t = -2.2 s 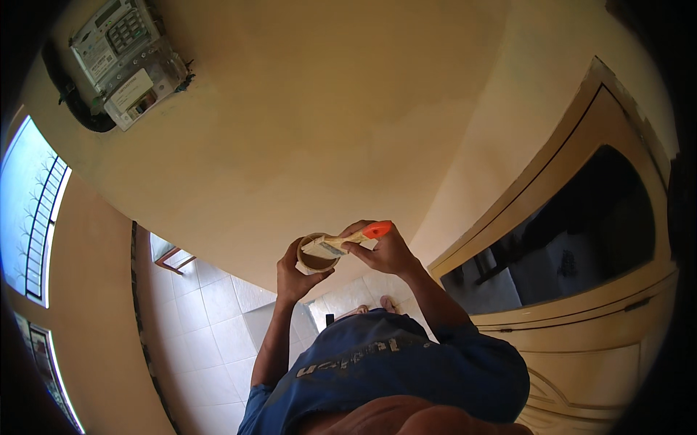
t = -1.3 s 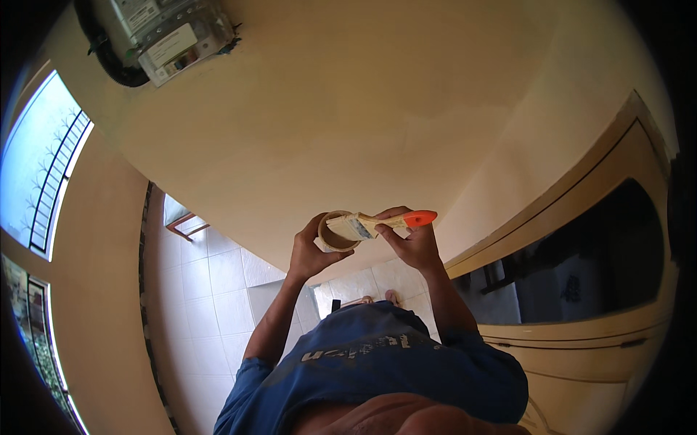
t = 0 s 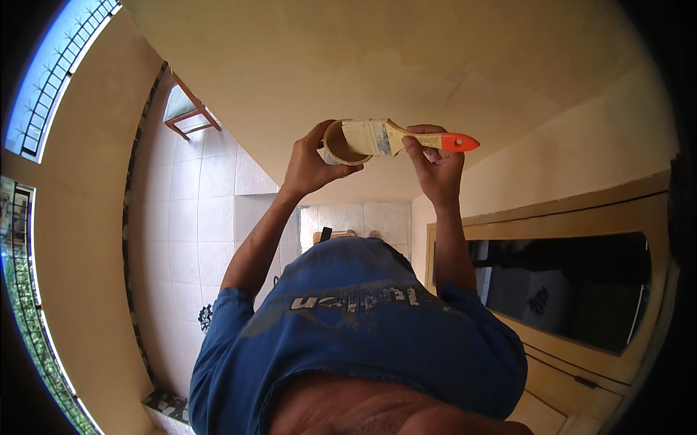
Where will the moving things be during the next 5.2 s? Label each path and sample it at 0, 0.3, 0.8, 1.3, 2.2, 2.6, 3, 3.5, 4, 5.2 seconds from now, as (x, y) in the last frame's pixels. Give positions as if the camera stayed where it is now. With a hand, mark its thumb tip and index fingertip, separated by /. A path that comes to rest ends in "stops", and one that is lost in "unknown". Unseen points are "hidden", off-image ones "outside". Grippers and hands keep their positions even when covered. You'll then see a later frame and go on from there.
small plastic paint cup: (347, 144) (348, 145) (345, 144) (349, 121) (348, 109) (350, 108) (355, 112) (355, 104) (355, 106) (351, 117)
paintbrush with orange-tipped handle: (408, 138) (408, 138) (411, 132) (420, 116) (419, 106) (418, 99) (412, 107) (421, 97) (420, 102) (434, 67)
left hand: (361, 169)/(343, 124) (360, 170)/(342, 124) (358, 162)/(338, 120) (364, 140)/(341, 101) (364, 127)/(342, 89) (365, 126)/(342, 89) (368, 133)/(352, 93) (369, 120)/(346, 87) (370, 123)/(347, 88) (365, 131)/(343, 98)
right hand: (406, 140)/(409, 131) (411, 136)/(413, 128) (415, 129)/(417, 121) (424, 114)/(426, 106) (423, 106)/(425, 95) (422, 97)/(424, 88) (415, 108)/(416, 99) (427, 95)/(428, 87) (422, 105)/(424, 93) (438, 68)/(440, 58)

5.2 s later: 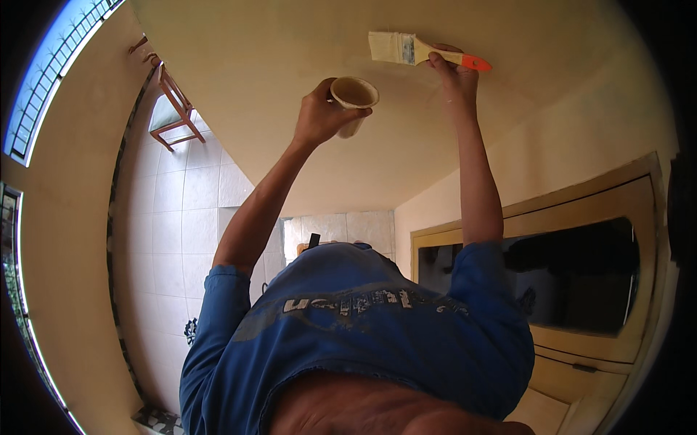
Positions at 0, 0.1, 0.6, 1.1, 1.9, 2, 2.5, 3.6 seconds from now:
small plastic paint cup: (353, 99) (355, 94) (341, 102) (343, 110) (338, 117) (339, 116) (333, 124) (333, 127)
paintbrush with orange-tipped handle: (428, 53) (429, 46) outside outside outside outside (413, 44) hidden
left hand: (367, 110)/(345, 83) (368, 107)/(345, 79) (358, 114)/(334, 88) (357, 124)/(336, 96) (351, 130)/(333, 103) (351, 130)/(334, 104) (346, 138)/(326, 111) (344, 141)/(326, 112)
right hand: (432, 53)/(432, 46) (430, 48)/(431, 41) outside unknown

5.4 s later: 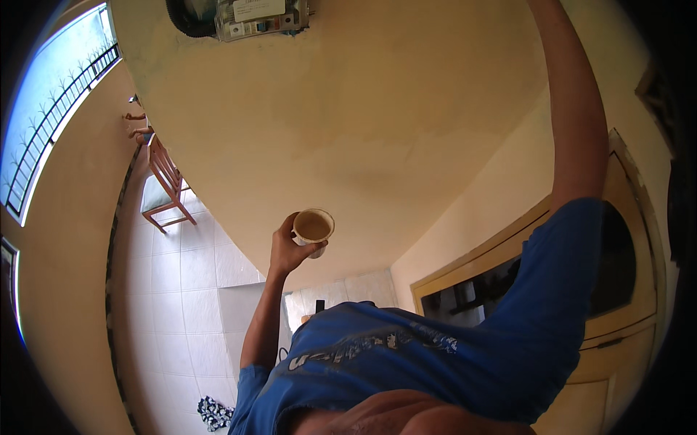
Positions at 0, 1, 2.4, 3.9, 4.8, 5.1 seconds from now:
paintbrush with orange-tipped handle: hidden (412, 12) outside (356, 123) (384, 121) (393, 120)
right hand: outside (411, 20)/(407, 12) outside (356, 125)/(349, 117) outside (394, 123)/(391, 114)

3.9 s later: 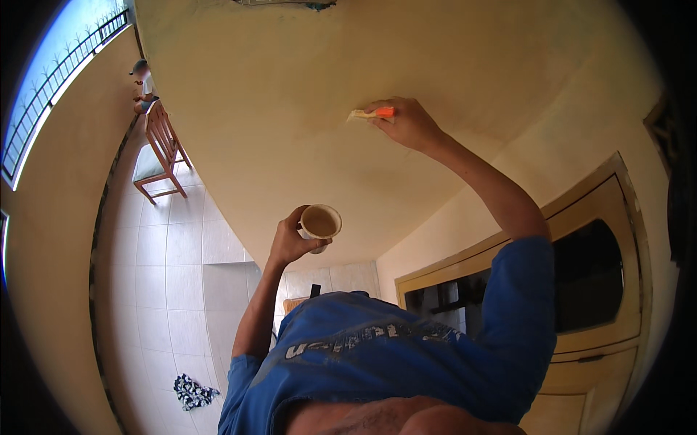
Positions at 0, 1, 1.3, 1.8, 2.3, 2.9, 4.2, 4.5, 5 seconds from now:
paintbrush with orange-tipped handle: (371, 114) (399, 116) (408, 116) (439, 38) (461, 26) (484, 16) outside outside outside
right hand: (371, 117)/(365, 107) outside (409, 119)/(406, 110) (437, 45)/(437, 35) unknown

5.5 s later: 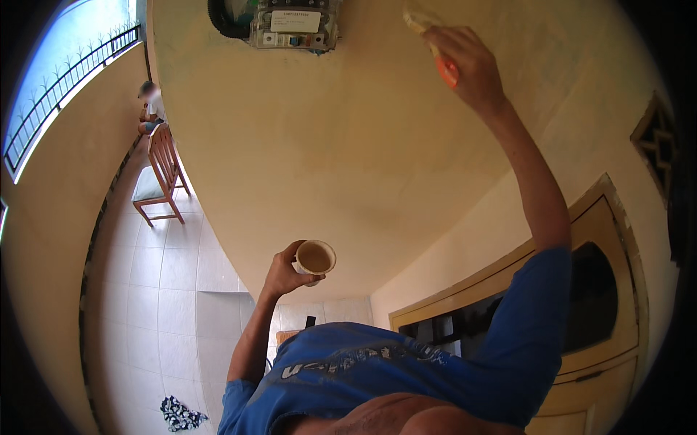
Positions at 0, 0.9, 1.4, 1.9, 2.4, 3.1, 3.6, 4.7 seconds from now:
paintbrush with orange-tipped handle: (432, 47) (380, 96) (376, 137) (372, 174) (372, 124) (376, 217) (323, 247) (356, 250)
right hand: (440, 46)/(430, 33) (382, 102)/(377, 93) (427, 11)/outside (376, 176)/(366, 167) (370, 132)/(368, 120) (377, 220)/(375, 211) (323, 254)/(323, 247) (354, 253)/(352, 245)

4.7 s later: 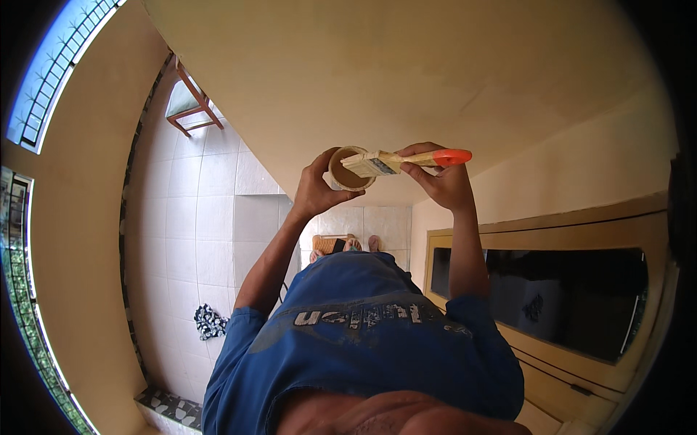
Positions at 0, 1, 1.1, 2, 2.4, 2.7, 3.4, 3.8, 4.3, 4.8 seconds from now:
paintbrush with orange-tipped handle: (405, 162) (416, 179) (416, 178) (410, 185) (416, 168) (411, 173) (402, 163) (396, 158) (395, 155) (391, 165)
left hand: (363, 192)/(344, 149) (361, 184)/(339, 140) (362, 185)/(340, 140) (361, 184)/(342, 141) (365, 185)/(343, 140) (365, 184)/(344, 141) (369, 189)/(347, 153) (366, 190)/(339, 156) (368, 188)/(343, 157) (358, 190)/(334, 158)
right hand: (402, 166)/(401, 155) (419, 186)/(421, 177) (418, 185)/(421, 176) (410, 191)/(412, 179) (419, 175)/(423, 163) (413, 177)/(415, 167) (407, 167)/(406, 158) (399, 163)/(398, 155) (399, 159)/(397, 152) (392, 168)/(391, 159)

